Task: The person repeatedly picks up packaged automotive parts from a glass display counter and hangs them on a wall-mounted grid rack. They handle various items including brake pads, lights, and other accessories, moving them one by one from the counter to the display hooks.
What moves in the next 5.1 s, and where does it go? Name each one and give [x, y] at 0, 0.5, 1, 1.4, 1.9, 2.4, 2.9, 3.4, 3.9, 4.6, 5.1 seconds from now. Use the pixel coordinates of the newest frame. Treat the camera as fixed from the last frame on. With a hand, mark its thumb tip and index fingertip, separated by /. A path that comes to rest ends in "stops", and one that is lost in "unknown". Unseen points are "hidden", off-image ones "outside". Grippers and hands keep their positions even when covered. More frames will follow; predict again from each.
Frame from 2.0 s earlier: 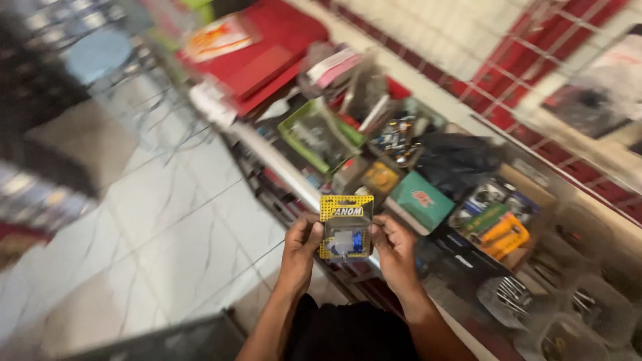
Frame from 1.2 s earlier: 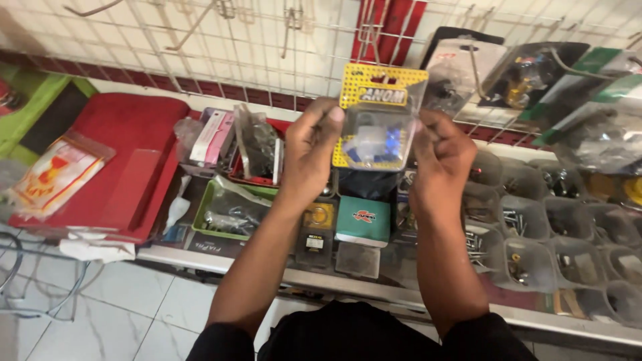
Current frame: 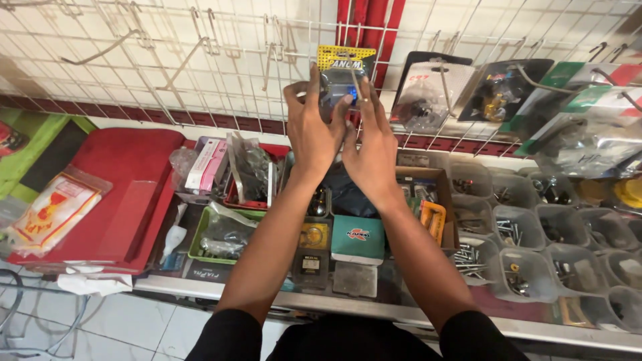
yellow blister pack with blue part: [344, 80] [350, 59] stops
left hand: [349, 99]/[313, 63] [330, 138]/[302, 106] [275, 339]/[267, 335] outside outside outside unknown
right hand: [355, 129]/[365, 79] [344, 155]/[363, 110] [309, 332]/[299, 316] outside outside outside unknown

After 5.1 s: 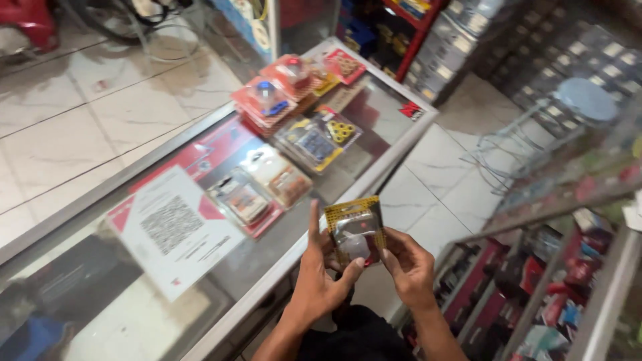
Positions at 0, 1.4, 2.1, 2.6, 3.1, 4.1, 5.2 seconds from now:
yellow blister pack with red part: [356, 233] outside outside hidden hidden hidden hidden
left hand: [359, 263]/[312, 201] outside unknown
right hand: [382, 251]/[382, 226] outside outside outside unknown

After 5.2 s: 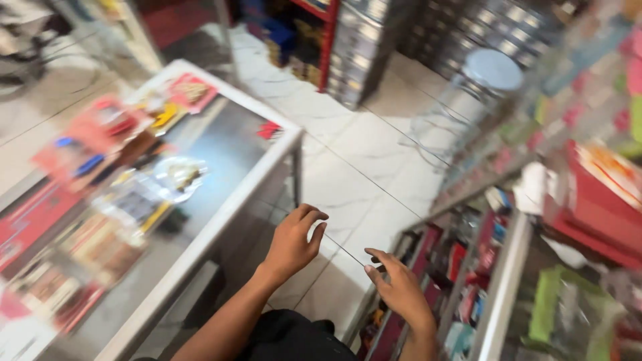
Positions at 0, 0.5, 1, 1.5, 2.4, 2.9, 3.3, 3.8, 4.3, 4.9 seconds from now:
orange blister pack with blue part: [72, 160] [72, 160] [72, 160] [122, 122] [154, 114] [260, 201] [322, 242] [444, 266] outside outside
left hand: [323, 225]/[324, 218] [169, 226]/[161, 213] [160, 220]/[143, 212] [149, 135]/[117, 148] [172, 151]/[146, 136] [262, 229]/[271, 224] [305, 258]/[317, 250] [410, 272]/[417, 270] [568, 360]/outside outside
right hand: [366, 267]/[368, 249] [261, 284]/[257, 265] [224, 176]/[221, 171] [154, 133]/[137, 115] [183, 97]/[172, 74] [274, 174]/[277, 152] [345, 217]/[346, 209] [452, 291]/[459, 275] outside outside

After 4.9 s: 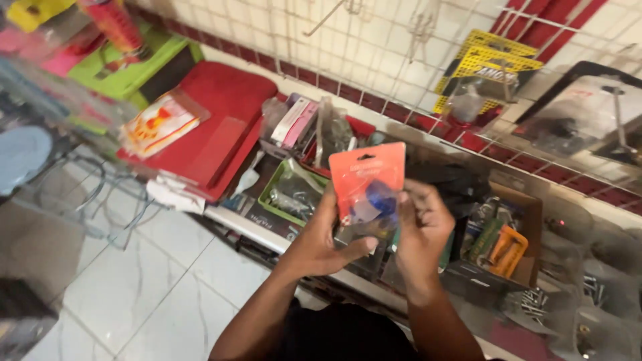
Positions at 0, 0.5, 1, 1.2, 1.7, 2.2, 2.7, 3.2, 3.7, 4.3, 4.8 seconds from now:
orange blister pack with blue part: [368, 188] [389, 81] [381, 42] [383, 35] [399, 34] [405, 33] [388, 52] [388, 52] hidden hidden hidden
left hand: [373, 242]/[352, 172] [365, 99]/[364, 55] [363, 54]/[350, 13] [368, 52]/[350, 12] [377, 8]/outside [376, 12]/outside [276, 174]/[272, 162] outside/[179, 359] outside unknown
right hand: [404, 192]/[401, 183] [409, 100]/[407, 92] [370, 87]/[394, 47] [361, 82]/[375, 34] [355, 91]/[358, 53] [369, 86]/[367, 43] [334, 192]/[335, 177] [238, 351]/[227, 338] outside outside unknown

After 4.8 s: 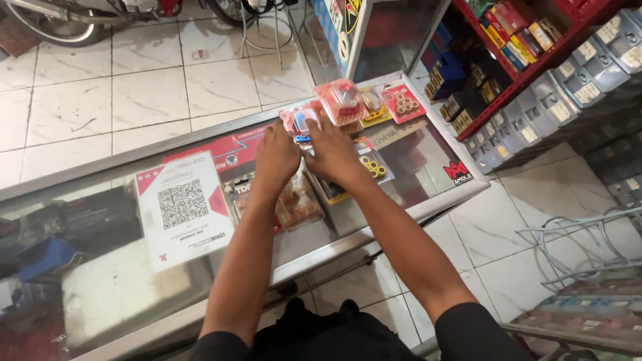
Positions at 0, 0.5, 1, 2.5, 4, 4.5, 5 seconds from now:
orange blister pack with blue part: [303, 120] [298, 120] [287, 122] [338, 138] outside outside outside
left hand: [289, 140]/[281, 123] [291, 132]/[268, 124] [291, 133]/[273, 129] [337, 152]/[322, 122] outside outside outside
right hand: [305, 149]/[309, 118] [297, 147]/[301, 123] [296, 143]/[293, 123] [369, 157]/[378, 125] outside outside outside

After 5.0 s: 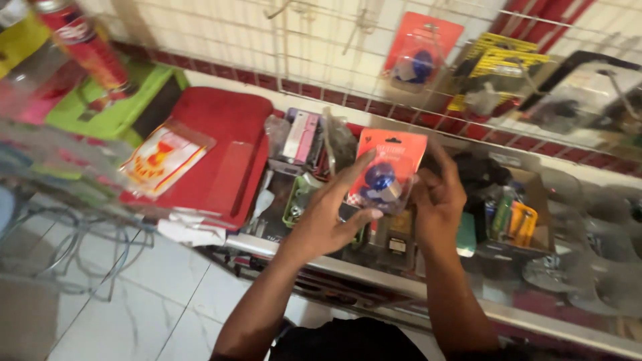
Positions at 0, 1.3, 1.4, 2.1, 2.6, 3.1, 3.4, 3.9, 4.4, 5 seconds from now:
orange blister pack with blue part: [385, 172] [441, 63] [441, 61] [447, 57] [435, 61] [435, 61] hidden hidden hidden hidden
left hand: [382, 214]/[369, 151] [426, 110]/[426, 47] [419, 107]/[426, 45] [434, 56]/[442, 46] [411, 95]/[399, 62] [322, 291]/[321, 284] outside outside outside unknown
right hand: [410, 176]/[433, 139] [433, 112]/[456, 69] [425, 118]/[441, 65] [415, 107]/[423, 71] [417, 129]/[435, 81] [368, 299]/[363, 286] outside outside outside unknown

